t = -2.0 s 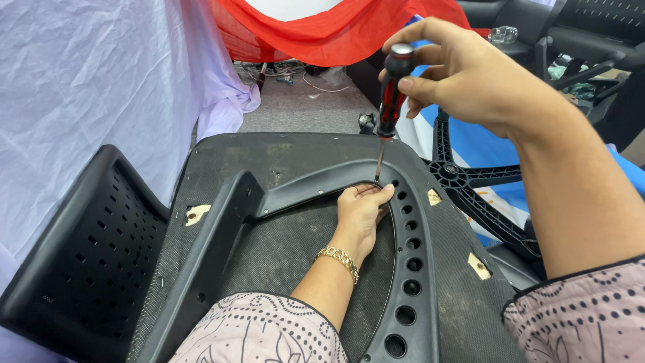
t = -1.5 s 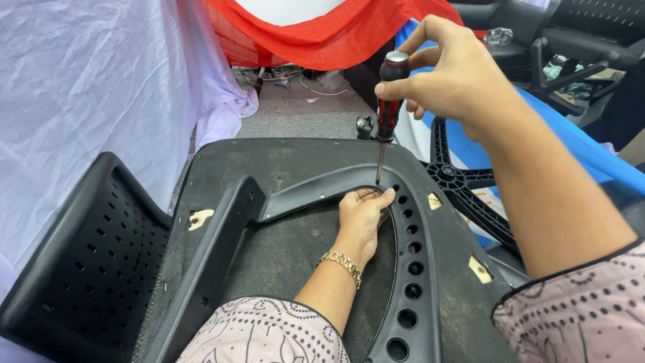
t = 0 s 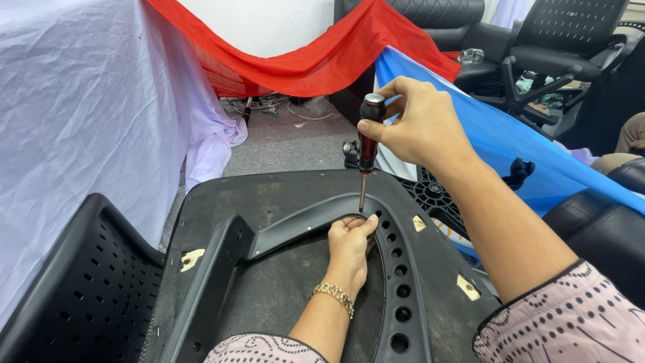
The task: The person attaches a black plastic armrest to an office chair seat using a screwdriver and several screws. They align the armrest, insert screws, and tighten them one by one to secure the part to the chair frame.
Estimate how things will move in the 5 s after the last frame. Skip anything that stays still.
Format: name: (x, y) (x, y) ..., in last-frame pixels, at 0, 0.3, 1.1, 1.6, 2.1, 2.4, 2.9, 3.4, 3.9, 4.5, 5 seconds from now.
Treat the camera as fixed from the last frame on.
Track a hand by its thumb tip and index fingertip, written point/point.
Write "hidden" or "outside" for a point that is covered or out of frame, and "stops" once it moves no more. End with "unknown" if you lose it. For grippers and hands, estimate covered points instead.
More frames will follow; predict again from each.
red and black screwdriver: (368, 147) (363, 149) (357, 146) (356, 145) (362, 142) (385, 141) (365, 144) (349, 148) (357, 145) (467, 205) (460, 292)
black plastic armrest with round holes: (394, 251) (396, 250) (398, 251) (399, 250) (395, 250) (394, 249) (395, 249) (398, 249) (400, 249) (416, 272) (412, 286)
small metal screw: (361, 211) (361, 211) (359, 212) (359, 212) (357, 212) (358, 211) (358, 211) (357, 212) (359, 212) (369, 229) (369, 229)
left hand: (375, 216)/(365, 215) (377, 216)/(371, 215) (377, 214)/(374, 213) (379, 215)/(373, 215) (376, 215)/(375, 215) (374, 214)/(367, 214) (375, 214)/(375, 213) (378, 214)/(371, 213) (379, 214)/(372, 213) (366, 222)/(370, 219) (388, 297)/(388, 300)
right hand: (361, 129)/(377, 99) (357, 128)/(357, 101) (351, 124)/(357, 96) (357, 125)/(355, 94) (361, 118)/(354, 95) (380, 112)/(402, 91) (367, 126)/(356, 97) (338, 128)/(345, 99) (343, 118)/(368, 94) (470, 143)/(467, 153) (407, 239)/(418, 253)

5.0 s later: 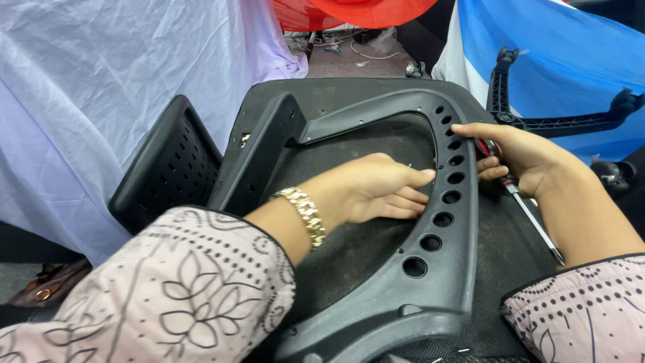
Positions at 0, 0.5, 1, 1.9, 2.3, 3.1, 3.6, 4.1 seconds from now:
red and black screwdriver: (507, 184) (500, 190) (498, 182) (490, 154) (482, 143) (497, 141) (508, 136) (494, 133)
black plastic armrest with round holes: (455, 185) (453, 191) (451, 191) (464, 205) (456, 200) (446, 190) stops
small metal screw: (409, 165) (409, 165) hidden hidden (415, 160) (432, 171) stops
left hand: (428, 175)/(427, 187) (438, 187)/(441, 182) (438, 183)/(443, 179) (452, 196)/(451, 205) (444, 187)/(443, 179) (437, 180)/(439, 176) stops
right hand: (458, 128)/(468, 145) (455, 133)/(464, 146) (444, 134)/(459, 137) (415, 180)/(421, 166) (419, 161)/(426, 159) (438, 174)/(442, 169) (434, 172)/(450, 163) (436, 175)/(443, 167)

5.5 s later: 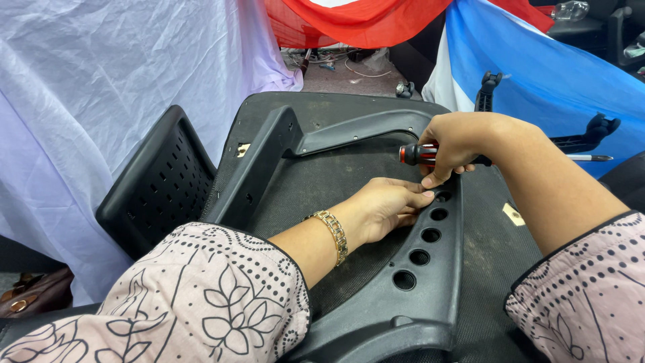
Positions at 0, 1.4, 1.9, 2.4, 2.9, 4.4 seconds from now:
red and black screwdriver: (484, 157) (488, 153) (487, 144) (490, 154) (491, 156) (452, 97)
left hand: (430, 194)/(433, 192) (427, 195)/(429, 191) (428, 195)/(430, 192) (428, 196)/(427, 192) (427, 195)/(428, 192) (420, 191)/(421, 186)
right hand: (428, 192)/(435, 176) (430, 189)/(435, 181) (434, 190)/(437, 179) (432, 184)/(440, 177) (426, 178)/(432, 166) (455, 39)/(475, 26)

